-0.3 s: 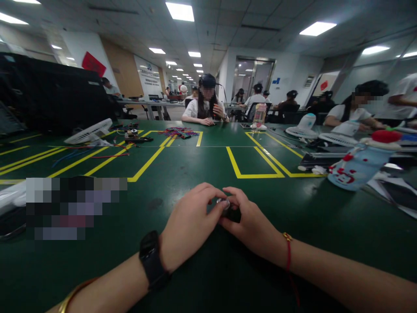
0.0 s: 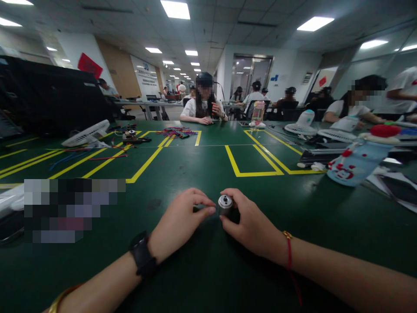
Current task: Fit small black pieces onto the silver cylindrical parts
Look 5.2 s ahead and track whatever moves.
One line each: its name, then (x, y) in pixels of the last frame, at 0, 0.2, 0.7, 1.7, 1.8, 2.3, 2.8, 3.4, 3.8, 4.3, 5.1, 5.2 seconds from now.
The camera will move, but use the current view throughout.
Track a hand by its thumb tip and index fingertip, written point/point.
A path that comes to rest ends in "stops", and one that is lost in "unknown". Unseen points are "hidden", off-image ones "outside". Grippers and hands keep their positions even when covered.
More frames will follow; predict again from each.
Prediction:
silver cylindrical motor: (225, 206) (226, 205) (332, 198) (327, 199) (327, 199) (327, 199) (326, 196) (221, 206) (223, 206) (229, 209) (327, 198) (327, 198)
small black piece: (216, 208) (216, 214) (213, 214) hidden hidden (335, 189) (331, 187) (221, 199) (218, 194) (220, 213) (218, 213) (225, 211)
left hand: (215, 206)/(217, 207) (214, 214)/(217, 207) (176, 200)/(179, 196) (179, 203)/(181, 199) (179, 203)/(181, 199) (179, 203)/(181, 200) (179, 203)/(181, 201) (197, 208)/(200, 200) (218, 192)/(219, 196) (217, 210)/(221, 210) (182, 201)/(183, 208) (180, 202)/(182, 208)
right hand: (225, 218)/(221, 196) (228, 214)/(223, 192) (321, 201)/(332, 183) (334, 188)/(339, 191) (335, 188)/(339, 190) (339, 189)/(343, 190) (325, 201)/(330, 188) (222, 219)/(221, 194) (223, 218)/(224, 198) (229, 220)/(224, 195) (244, 210)/(238, 201) (223, 214)/(219, 211)

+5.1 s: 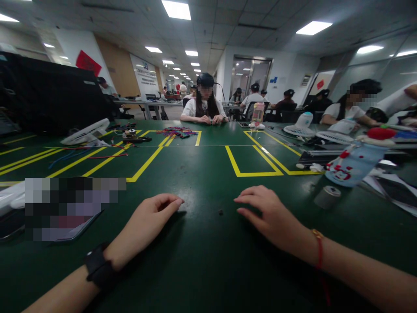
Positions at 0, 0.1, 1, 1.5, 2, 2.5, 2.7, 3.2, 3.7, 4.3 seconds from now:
silver cylindrical motor: (327, 197) (327, 197) (327, 197) (327, 197) (327, 197) (235, 203) (225, 205) (227, 204) (249, 194) (328, 194)
small black piece: (220, 212) (227, 211) (290, 196) (332, 187) (330, 188) (237, 195) (226, 198) (220, 187) (217, 212) (217, 212)
left hand: (184, 200)/(185, 207) (183, 201)/(184, 207) (183, 202)/(183, 207) (183, 202)/(184, 207) (184, 202)/(184, 208) (186, 205)/(187, 209) (192, 203)/(194, 204) (219, 191)/(222, 192) (205, 206)/(208, 198) (179, 200)/(181, 199)
right hand: (245, 209)/(239, 200) (225, 213)/(221, 210) (339, 179)/(340, 179) (337, 185)/(337, 185) unknown

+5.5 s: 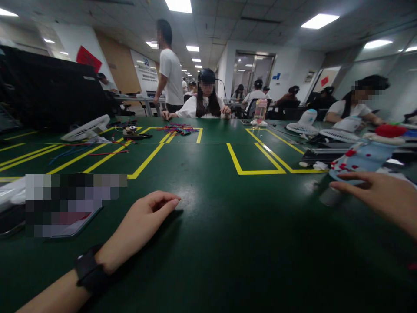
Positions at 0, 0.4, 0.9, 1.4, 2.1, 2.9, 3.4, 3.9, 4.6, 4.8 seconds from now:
silver cylindrical motor: (331, 196) (287, 193) (222, 200) (229, 201) (322, 195) (322, 195) (322, 195) (320, 194) (220, 202) (222, 202)
small black piece: hidden hidden (223, 194) (220, 205) (219, 208) (290, 194) (328, 186) (288, 189) (221, 195) (223, 193)
left hand: (180, 199)/(181, 201) (181, 198)/(182, 202) (208, 196)/(210, 192) (217, 203)/(221, 205) (178, 198)/(180, 195) (181, 199)/(183, 200) (181, 200)/(182, 201) (181, 200)/(183, 201) (195, 199)/(198, 195) (220, 193)/(225, 194)
right hand: (335, 187)/(342, 182) (291, 198)/(292, 183) (222, 215)/(226, 186) (229, 214)/(226, 190) (305, 198)/(321, 177) (329, 182)/(337, 181) (331, 187)/(336, 188) (327, 192)/(331, 187) (220, 217)/(222, 187) (222, 215)/(223, 190)

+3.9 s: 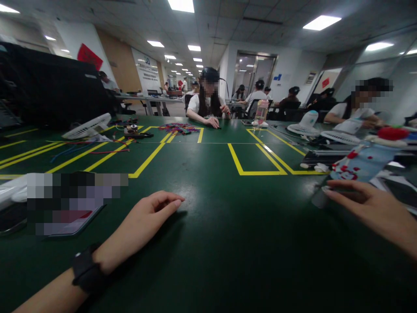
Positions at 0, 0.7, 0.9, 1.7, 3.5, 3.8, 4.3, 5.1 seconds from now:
silver cylindrical motor: (321, 196) (221, 203) (224, 203) (317, 192) hidden (255, 194) (226, 202) (278, 192)
small black piece: (290, 191) (223, 196) (225, 194) (220, 209) hidden hidden (226, 194) (219, 211)
left hand: (183, 200)/(185, 201) (197, 199)/(200, 196) (223, 193)/(228, 194) (181, 199)/(183, 196) (184, 198)/(184, 199) (184, 198)/(185, 199) (223, 196)/(227, 195) (193, 202)/(196, 194)
right hand: (329, 194)/(333, 189) (222, 217)/(224, 188) (224, 215)/(225, 190) (305, 195)/(311, 181) unknown

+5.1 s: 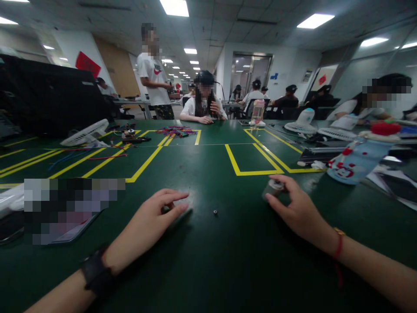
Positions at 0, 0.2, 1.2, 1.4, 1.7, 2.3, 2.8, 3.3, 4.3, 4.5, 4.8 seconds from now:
silver cylindrical motor: (272, 190) (340, 198) (340, 198) (340, 198) (340, 198) (221, 204) (226, 203) (289, 188) (342, 198) stops
small black piece: (215, 212) (215, 212) (348, 188) (328, 189) (296, 192) (222, 197) (217, 200) (217, 212) hidden hidden hidden
left hand: (188, 204)/(191, 196) (173, 204)/(178, 198) (181, 209)/(184, 205) (181, 209)/(183, 206) (181, 209)/(184, 207) (187, 207)/(188, 203) (216, 201)/(219, 201) (185, 207)/(187, 199) (180, 208)/(181, 204) stops
right hand: (270, 196)/(271, 178) (327, 197)/(338, 183) (351, 187)/(357, 190) (346, 187)/(352, 190) (347, 193)/(348, 183) (219, 215)/(213, 186) (225, 213)/(223, 195) (285, 191)/(287, 175) (238, 198)/(234, 200) (305, 177)/(309, 177) unknown

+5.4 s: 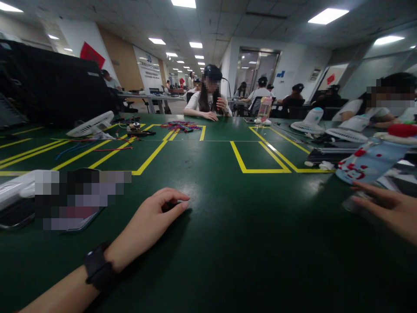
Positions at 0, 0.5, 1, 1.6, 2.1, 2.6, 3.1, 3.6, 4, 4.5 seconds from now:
silver cylindrical motor: (356, 203) (230, 200) (235, 199) (273, 190) (373, 202) (373, 202) (373, 202) (371, 204) (265, 193) (230, 199)
small black piece: hidden hidden (234, 186) (222, 207) (222, 207) hidden hidden hidden hidden (230, 192)
left hand: (188, 202)/(190, 200) (187, 202)/(189, 203) (233, 185)/(235, 185) (206, 202)/(207, 184) (186, 200)/(186, 193) (184, 200)/(185, 195) (186, 201)/(187, 197) (187, 201)/(188, 198) (188, 202)/(190, 200) (224, 191)/(227, 190)
right hand: (352, 198)/(357, 188) (225, 203)/(213, 185) (231, 210)/(229, 188) (264, 197)/(262, 177) (334, 199)/(359, 172) (257, 189)/(253, 189) unknown

